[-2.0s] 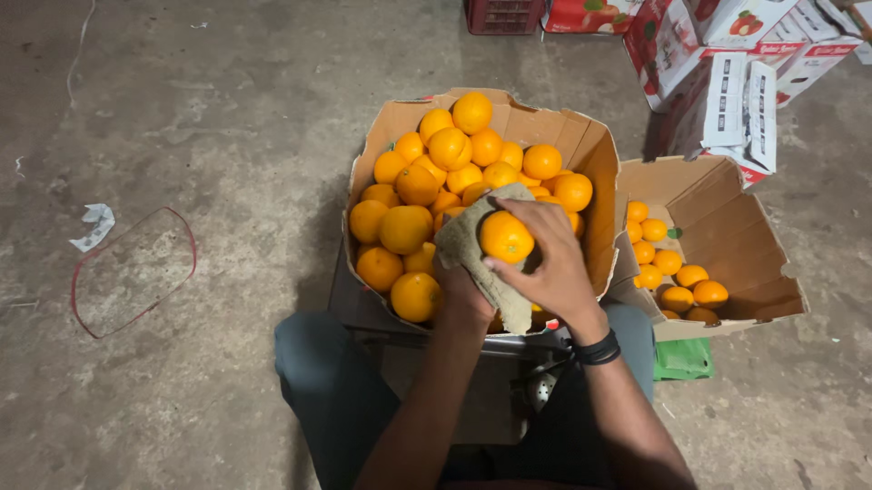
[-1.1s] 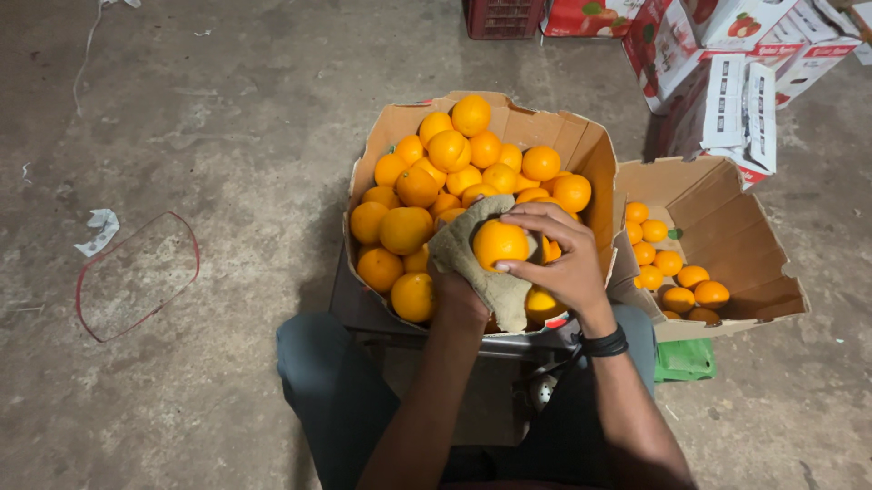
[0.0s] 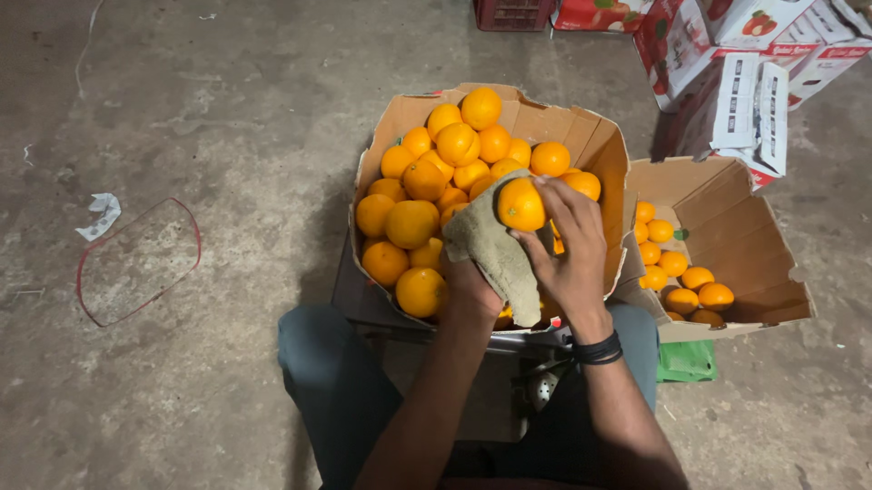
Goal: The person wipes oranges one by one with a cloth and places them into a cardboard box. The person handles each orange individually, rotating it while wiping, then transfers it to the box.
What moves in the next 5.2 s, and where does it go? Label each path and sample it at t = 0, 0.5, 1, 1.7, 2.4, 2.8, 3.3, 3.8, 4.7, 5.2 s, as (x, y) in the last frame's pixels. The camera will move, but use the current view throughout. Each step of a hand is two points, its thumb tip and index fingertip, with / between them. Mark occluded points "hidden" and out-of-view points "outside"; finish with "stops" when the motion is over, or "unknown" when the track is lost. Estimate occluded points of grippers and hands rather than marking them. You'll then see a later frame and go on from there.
round orange: (522, 204) (502, 238) (505, 238) (523, 240) (509, 238) (514, 213) (511, 227) (509, 239) (542, 206) (511, 226)
right hand: (512, 232)/(537, 184) (499, 276)/(508, 205) (509, 259)/(528, 191) (522, 248)/(527, 197) (515, 253)/(515, 213) (510, 247)/(525, 198) (504, 254)/(519, 200) (504, 267)/(508, 212) (524, 231)/(554, 184) (507, 256)/(520, 202)

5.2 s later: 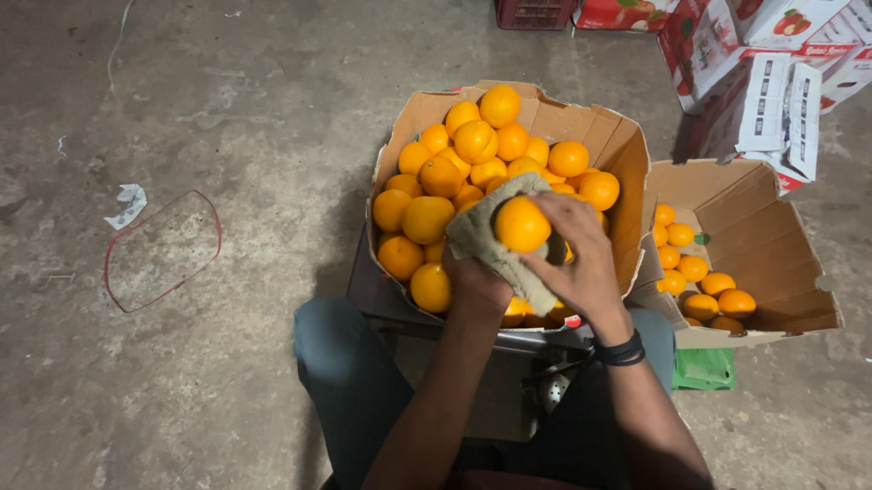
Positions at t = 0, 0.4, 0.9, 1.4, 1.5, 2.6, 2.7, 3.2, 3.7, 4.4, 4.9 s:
grey-green wiping cloth: (500, 244) (497, 245) (497, 242) (499, 243) (499, 244) (503, 225) (504, 225) (505, 225) (504, 224) (517, 223) (517, 222)
round orange: (522, 225) (523, 239) (516, 227) (516, 205) (515, 210) (528, 212) (529, 216) (528, 215) (531, 218) (747, 290) hidden
left hand: (455, 218)/(493, 194) (454, 222)/(491, 200) (452, 219)/(494, 194) (446, 213)/(489, 188) (452, 211)/(494, 188) (462, 198)/(498, 176) stops
right hand: (517, 254)/(532, 200) (525, 256)/(520, 213) (528, 245)/(534, 198) (532, 239)/(532, 200) (531, 235)/(534, 191) (530, 236)/(543, 189) (525, 234)/(539, 191) (533, 230)/(543, 192) (531, 234)/(541, 192) (684, 175)/(650, 150) (489, 167)/(451, 137)

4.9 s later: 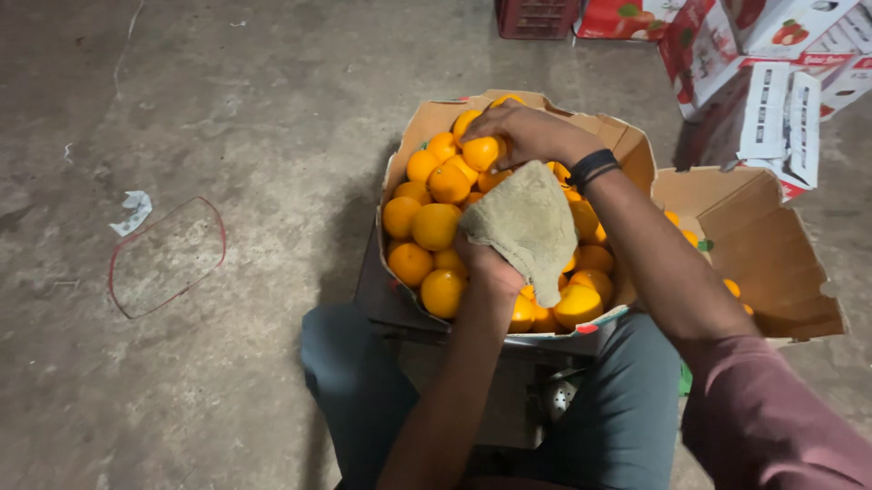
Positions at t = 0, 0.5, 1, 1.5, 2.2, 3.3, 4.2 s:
grey-green wiping cloth: (525, 225) (523, 218) (525, 252) (521, 244) (517, 241) stops
orange with a creased peel: (482, 150) (568, 132) (530, 203) (530, 205) (529, 215) (527, 227) (539, 235)
right hand: (497, 171)/(460, 141) (564, 164)/(581, 102) (531, 240)/(541, 174) (543, 213)/(555, 175) (536, 226)/(538, 185) (526, 244)/(530, 201) (543, 218)/(541, 214)

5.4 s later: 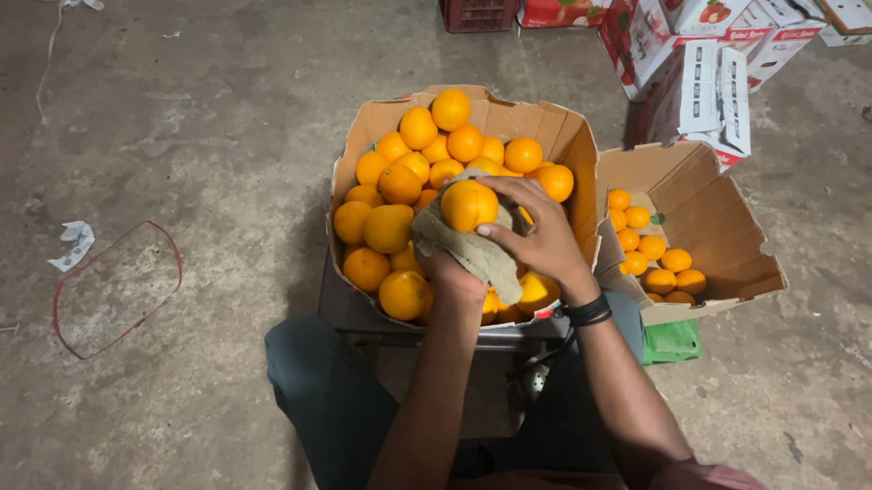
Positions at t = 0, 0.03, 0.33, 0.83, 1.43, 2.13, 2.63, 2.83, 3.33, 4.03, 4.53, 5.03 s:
orange with a creased peel: (469, 207) (467, 208) (476, 219) (475, 225) (475, 225) (474, 225) (472, 217) (477, 224) (482, 229) (476, 226) (476, 211) (484, 231)
left hand: (428, 205)/(454, 185) (430, 205)/(456, 185) (428, 207)/(456, 186) (440, 201)/(462, 189) (419, 217)/(448, 193) (438, 201)/(459, 189) (423, 212)/(448, 189) (430, 217)/(456, 194) (435, 209)/(463, 197) (433, 211)/(475, 199) (433, 206)/(467, 189) (428, 213)/(461, 195)
right hand: (483, 231)/(483, 187) (485, 229)/(483, 189) (493, 217)/(492, 197) (491, 215)/(487, 204) (482, 240)/(480, 199) (479, 231)/(479, 199) (483, 244)/(476, 192) (485, 254)/(481, 189) (485, 244)/(484, 193) (481, 252)/(489, 196) (483, 243)/(479, 196) (485, 256)/(483, 204)

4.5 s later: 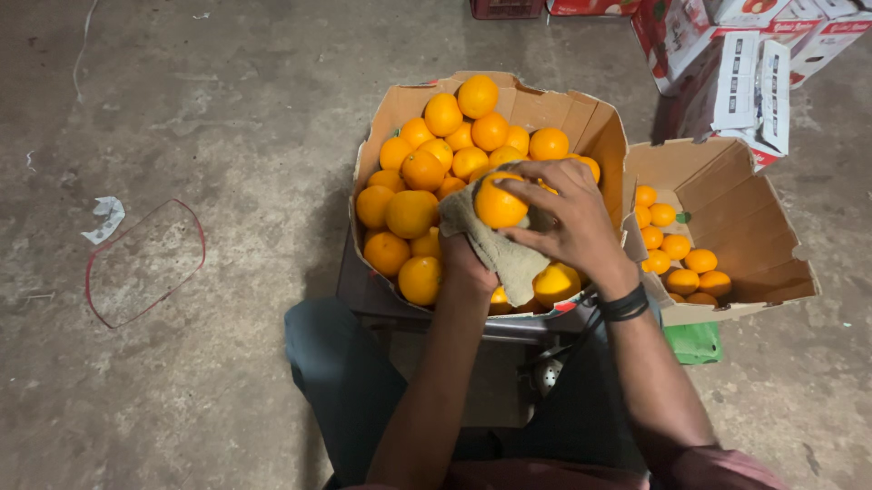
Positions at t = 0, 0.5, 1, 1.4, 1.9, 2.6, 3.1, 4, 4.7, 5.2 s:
orange with a creased peel: (501, 200) (509, 220) (510, 218) (515, 182) (512, 192) (500, 213) (512, 192) (499, 217) (500, 225) (505, 216)
left hand: (457, 193)/(492, 178) (451, 201)/(486, 184) (452, 200)/(484, 187) (463, 198)/(496, 183) (457, 196)/(488, 178) (451, 203)/(486, 183) (449, 200)/(488, 181) (446, 210)/(482, 187) (442, 210)/(474, 191) (455, 207)/(502, 186)
right hand: (508, 232)/(506, 183) (510, 246)/(510, 192) (508, 250)/(511, 191) (512, 221)/(513, 174) (507, 232)/(515, 180) (506, 249)/(516, 190) (515, 230)/(526, 172) (509, 246)/(513, 195) (508, 259)/(504, 189) (514, 244)/(531, 176)

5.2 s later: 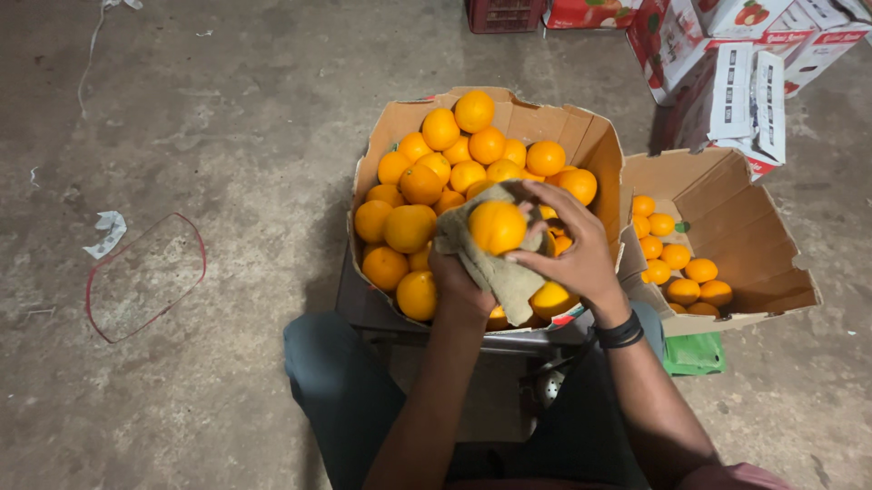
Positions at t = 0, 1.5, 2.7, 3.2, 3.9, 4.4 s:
orange with a creased peel: (497, 227) (503, 235) (505, 234) (505, 211) (520, 200) (497, 219)
left hand: (449, 218)/(495, 197) (439, 222)/(479, 201) (440, 218)/(481, 194) stops
right hand: (505, 255)/(522, 188) (499, 260)/(503, 206) (514, 256)/(513, 194) (502, 245)/(516, 200) (508, 235)/(532, 176) (505, 252)/(517, 201)

